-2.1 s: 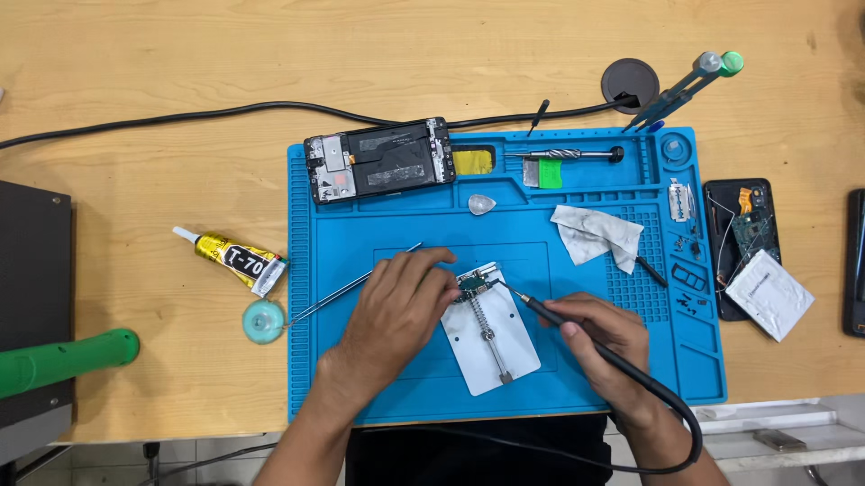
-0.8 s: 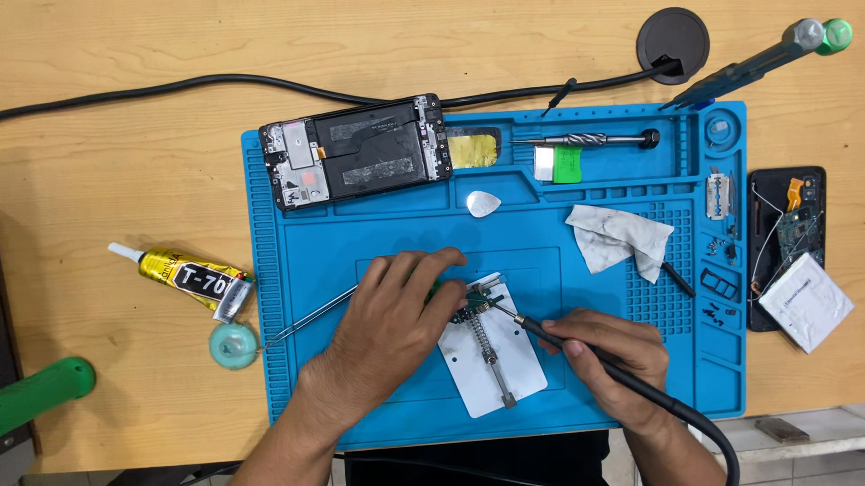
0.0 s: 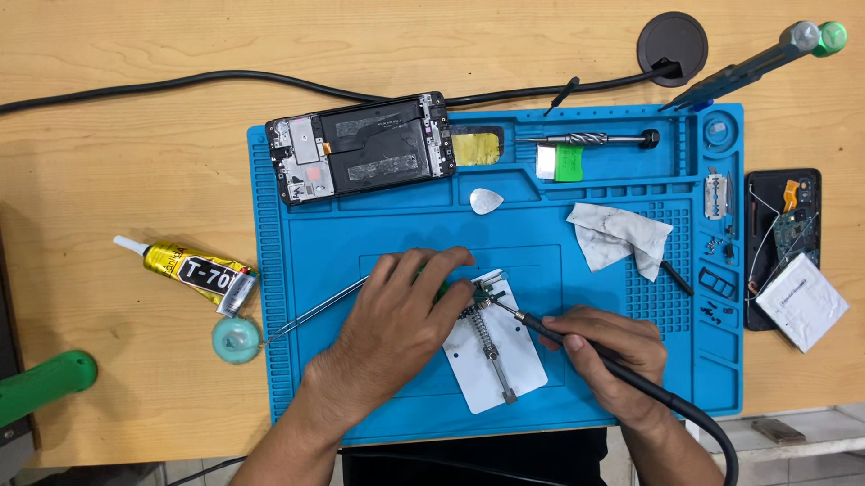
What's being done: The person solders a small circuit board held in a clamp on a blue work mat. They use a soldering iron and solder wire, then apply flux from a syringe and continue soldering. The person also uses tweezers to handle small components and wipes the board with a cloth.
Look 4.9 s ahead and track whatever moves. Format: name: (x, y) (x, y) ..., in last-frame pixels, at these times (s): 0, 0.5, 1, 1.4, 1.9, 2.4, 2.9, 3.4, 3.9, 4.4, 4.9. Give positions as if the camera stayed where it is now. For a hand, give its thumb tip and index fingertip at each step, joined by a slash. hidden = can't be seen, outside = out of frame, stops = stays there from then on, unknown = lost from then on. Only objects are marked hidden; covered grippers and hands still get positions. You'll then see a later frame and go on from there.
green solder wire spool: (439, 290) (430, 282) (434, 287) (438, 290) (435, 286) (432, 286) (437, 289) (439, 291) (432, 283) (427, 284) (422, 285)

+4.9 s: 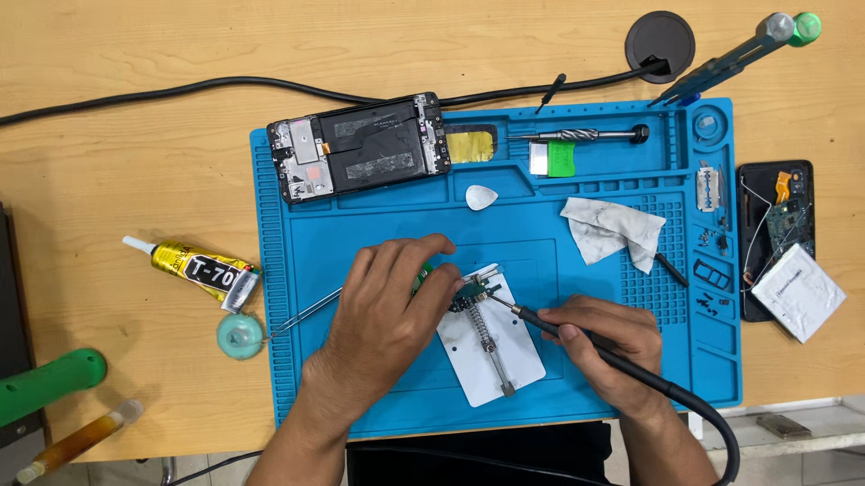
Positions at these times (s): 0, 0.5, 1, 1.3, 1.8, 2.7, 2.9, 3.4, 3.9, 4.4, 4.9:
black soldering iron: (580, 342) (595, 342) (636, 337) (664, 344) (695, 345) (610, 397) (608, 402) (590, 400) stops
green solder wire spool: (420, 279) (405, 272) (353, 360) (336, 358) (349, 360) (375, 363) (430, 322) (442, 310) stops
metal clamp holder with circuit board: (488, 337) (488, 337) (488, 337) (483, 330) (486, 323) (481, 297) stops
left hand: (459, 278)/(451, 276) (442, 273)/(433, 279) (431, 375)/(393, 354) (512, 333)/(466, 343) (465, 306)/(465, 317) (425, 371)/(420, 363) (471, 343)/(473, 335) (472, 319)/(479, 320) (475, 323)/(482, 321) (478, 325)/(482, 323) (472, 317)/(476, 318)
right hand: (559, 328)/(541, 318) (585, 332)/(568, 318) (653, 358)/(631, 310) (681, 358)/(664, 312) (721, 367)/(699, 314) (586, 400)/(569, 370) (575, 399)/(567, 371) (557, 393)/(554, 371) stops

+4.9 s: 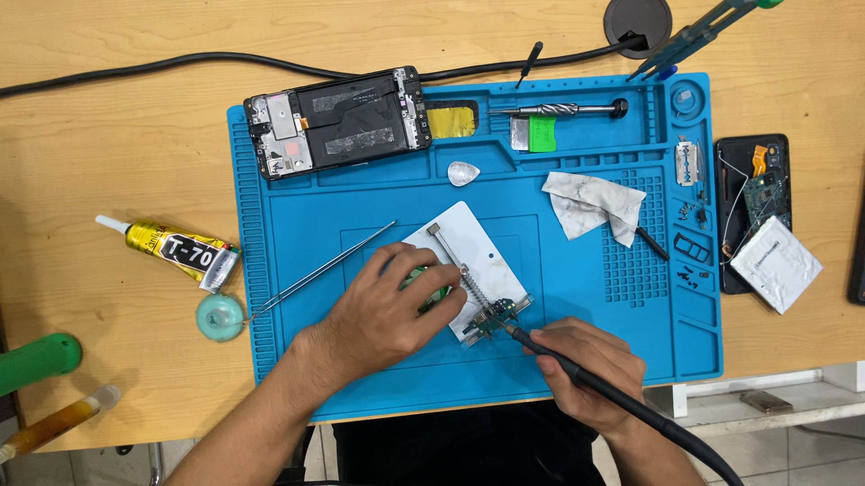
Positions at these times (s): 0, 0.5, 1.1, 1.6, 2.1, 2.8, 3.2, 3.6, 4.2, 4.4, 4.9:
black soldering iron: (566, 364) (565, 364) (569, 366) (570, 368) (568, 367) (565, 364) (581, 374) (625, 339) (561, 273) (616, 297) (591, 356)
green solder wire spool: (426, 286) (418, 284) (423, 286) (436, 292) (439, 294) (426, 287) (413, 272) (401, 313) (382, 383) (354, 382) (434, 294)
metal clamp holder with circuit board: (464, 273) (464, 273) (464, 273) (464, 273) (464, 273) (464, 273) (464, 273) (464, 275) (440, 298) stops
left hand: (455, 291)/(458, 291) (451, 287)/(453, 284) (452, 288)/(456, 291) (465, 302)/(471, 300) (468, 301)/(473, 299) (455, 289)/(459, 292) (442, 271)/(445, 269) (429, 260)/(429, 246) (382, 364)/(384, 364) (388, 356)/(394, 352) (474, 301)/(469, 303)
right hand: (538, 359)/(533, 341) (539, 357)/(531, 340) (543, 360)/(536, 344) (546, 362)/(539, 346) (541, 359)/(533, 344) (540, 356)/(532, 339) (560, 368)/(549, 353) (630, 362)/(617, 311) (575, 301)/(545, 228) (614, 324)/(612, 262) (568, 352)/(551, 331)

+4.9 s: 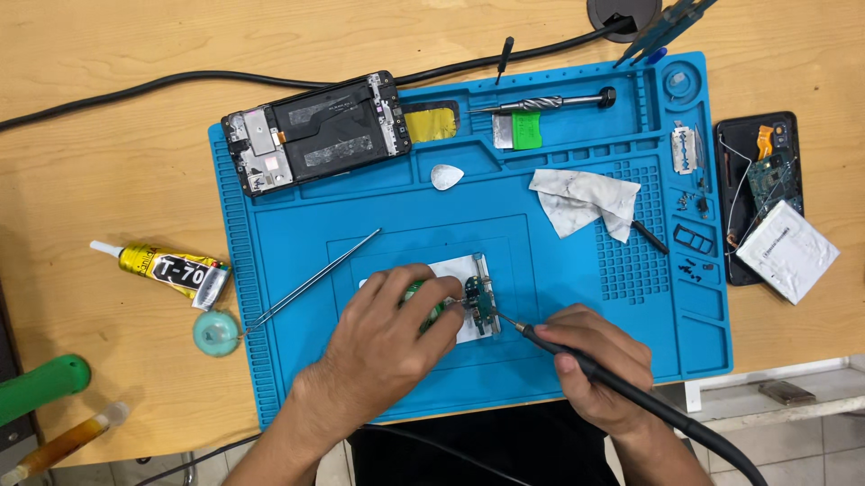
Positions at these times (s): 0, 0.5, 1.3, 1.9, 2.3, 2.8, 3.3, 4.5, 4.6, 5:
green solder wire spool: (422, 301) (416, 304) (425, 297) (429, 290) (427, 292) (389, 288) (373, 284) stops
left hand: (459, 308)/(453, 310) (452, 315)/(447, 312) (465, 302)/(466, 307) (472, 303)/(469, 303) (474, 305)/(469, 305) (424, 287)/(421, 289) (409, 275)/(404, 283) stops
right hand: (557, 356)/(541, 334) (560, 353)/(544, 329) (550, 353)/(534, 333) (545, 350)/(531, 332) stops

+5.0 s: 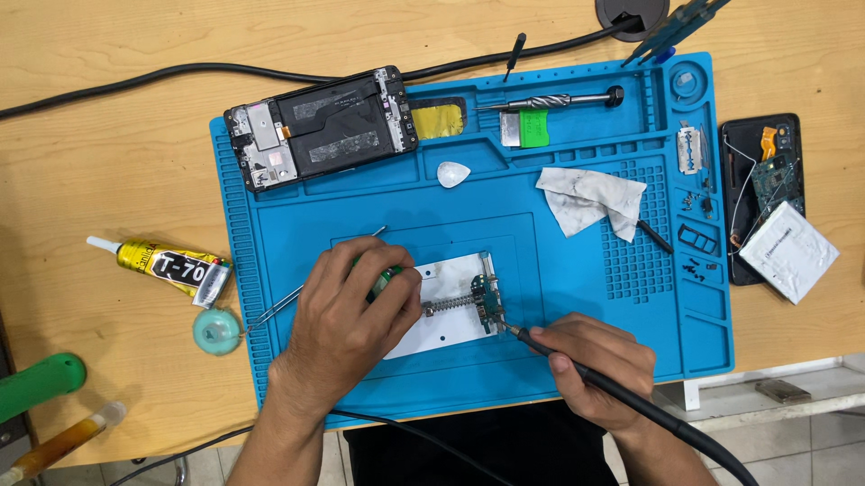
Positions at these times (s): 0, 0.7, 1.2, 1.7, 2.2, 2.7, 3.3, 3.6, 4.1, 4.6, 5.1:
black soldering iron: (574, 366) (604, 335) (617, 330) (616, 328) (552, 371) (632, 282) (616, 299) (611, 297) (611, 307) (605, 310) (604, 310)
green solder wire spool: (380, 281) (316, 371) (281, 408) stops
amber flux syringe: (62, 443) (62, 443) (62, 443) (54, 427) (474, 407) (637, 306) (627, 329) (625, 327) (624, 341) stops
thin metal spatula tool: (296, 293) (296, 293) (296, 293) (296, 293) (296, 293) (294, 270) (430, 394) (430, 400) (463, 395) stops
left hand: (413, 271)/(408, 280) (353, 371)/(351, 364) outside (87, 399)/(72, 416) (476, 438)/(456, 399) (297, 269)/(291, 275) (440, 385)/(456, 355) (439, 390)/(455, 359) (450, 396)/(460, 366) (440, 393)/(457, 368) (443, 392)/(459, 366)
right hand: (551, 354)/(535, 340) (616, 335)/(588, 312) (617, 339)/(604, 299) (616, 336)/(603, 295) (535, 442)/(498, 347) (670, 326)/(621, 285) (653, 349)/(603, 309) (653, 344)/(603, 310) (643, 366)/(601, 326) (634, 371)/(588, 329) (630, 366)/(586, 326)

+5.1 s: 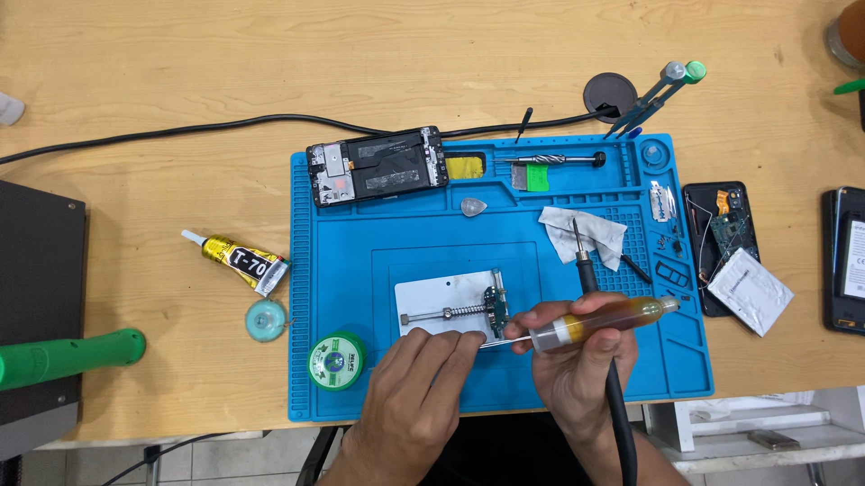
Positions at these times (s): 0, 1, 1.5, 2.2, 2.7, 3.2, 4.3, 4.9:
black soldering iron: (591, 293) (618, 329) (613, 332) (610, 334) (569, 251) (573, 310) (535, 281) (596, 350)
amber flux syringe: (603, 323) (552, 360) (548, 355) (546, 355) (528, 235) (510, 288) (329, 255) (329, 255)
thin metal spatula tool: (484, 346) (388, 426) (387, 423) (392, 415) (331, 375) (304, 381) (249, 396) (406, 417)
left hand: (465, 354)/(479, 334) (430, 416)/(406, 403) (430, 410)/(409, 396) (437, 406)/(422, 391) (356, 371)/(333, 365) (329, 371)/(309, 367) (274, 386)/(250, 383) (424, 409)/(418, 402)
right hand: (610, 332)/(578, 309) (534, 344)/(549, 325) (532, 340)/(546, 321) (528, 340)/(545, 323) (516, 246)/(520, 218) (514, 352)/(529, 286) (514, 362)/(530, 307) (588, 384)/(558, 331)

